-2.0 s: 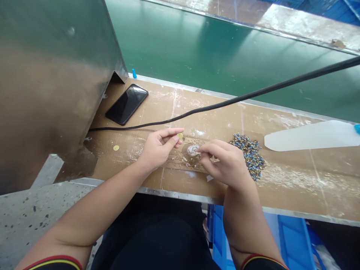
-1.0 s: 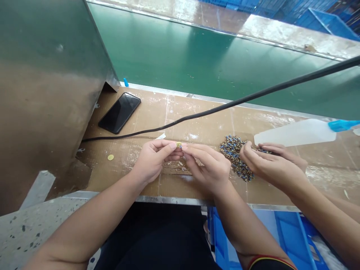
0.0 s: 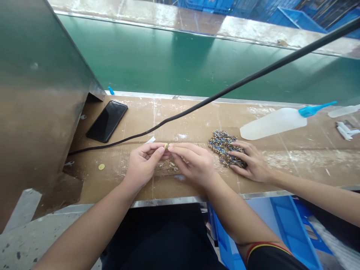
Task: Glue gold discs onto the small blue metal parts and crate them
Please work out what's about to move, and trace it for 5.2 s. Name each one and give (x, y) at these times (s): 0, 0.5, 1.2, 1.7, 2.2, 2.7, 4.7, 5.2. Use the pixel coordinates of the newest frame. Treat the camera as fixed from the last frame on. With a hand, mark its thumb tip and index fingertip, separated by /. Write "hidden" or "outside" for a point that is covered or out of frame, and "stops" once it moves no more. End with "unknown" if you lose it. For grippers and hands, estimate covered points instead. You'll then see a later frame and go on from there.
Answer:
small blue metal part: (168, 149) (174, 150) (187, 150) (179, 154) (179, 155) (171, 151) (312, 191) (260, 193)
left hand: (167, 148)/(168, 144) (171, 153)/(169, 146) (166, 147)/(165, 142) (163, 147)/(165, 143) (165, 147)/(164, 147) (170, 150)/(169, 149) (169, 155)/(171, 154) unknown
right hand: (173, 156)/(166, 152) (181, 154)/(173, 155) (194, 151)/(187, 153) (185, 156)/(178, 158) (184, 156)/(177, 157) (178, 155)/(172, 154) (325, 194)/(330, 193) (257, 190)/(258, 193)

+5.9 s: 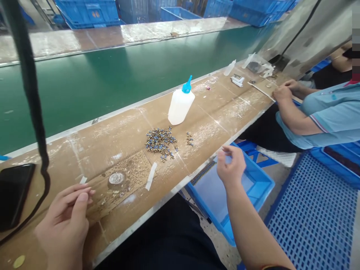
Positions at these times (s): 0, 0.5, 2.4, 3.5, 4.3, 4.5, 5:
pile of small blue metal parts: (160, 140) (156, 143) (158, 143) (158, 143) (152, 146) (154, 146) (150, 149)
left hand: (92, 192)/(90, 194) (70, 208)/(76, 209) unknown
right hand: (220, 149)/(220, 144) (152, 156)/(162, 128) (170, 131)/(169, 129) (164, 132)/(167, 132) (157, 148)/(157, 145) (158, 150)/(157, 148) (156, 143)/(157, 139)

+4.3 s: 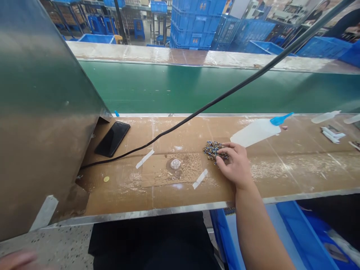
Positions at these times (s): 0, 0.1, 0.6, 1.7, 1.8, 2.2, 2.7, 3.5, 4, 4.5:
small gold disc: hidden hidden hidden (174, 153) (172, 153) (170, 152) (169, 152) (167, 152) stops
small blue metal part: hidden hidden (222, 148) (176, 155) (179, 155) (178, 162) (177, 164) (176, 164) (174, 157) (172, 154)
right hand: (218, 156)/(217, 153) (217, 157)/(215, 155) (222, 150)/(221, 148) (178, 161)/(176, 156) (180, 158)/(178, 157) (181, 161)/(179, 164) (183, 164)/(177, 168) (183, 164)/(177, 168) (179, 159)/(175, 160) (177, 158)/(173, 157)

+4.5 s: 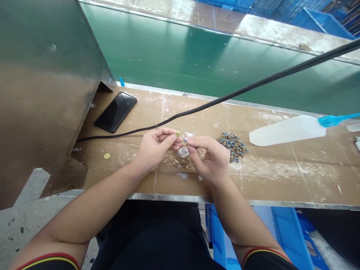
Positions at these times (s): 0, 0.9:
small gold disc: (178, 133) (183, 139)
left hand: (183, 137)/(179, 136) (184, 142)/(183, 142)

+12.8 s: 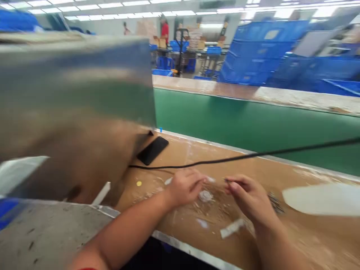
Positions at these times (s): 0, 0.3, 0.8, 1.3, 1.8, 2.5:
small blue metal part: (227, 181) (228, 184) (216, 195) (214, 198) (212, 196) (211, 197)
left hand: (203, 182)/(209, 182) (203, 179)/(210, 179) (206, 178)/(208, 173) stops
right hand: (232, 186)/(227, 184) (229, 187)/(222, 182) (225, 198)/(218, 199) (220, 200)/(216, 201) (218, 198)/(213, 201) (218, 199)/(213, 201)

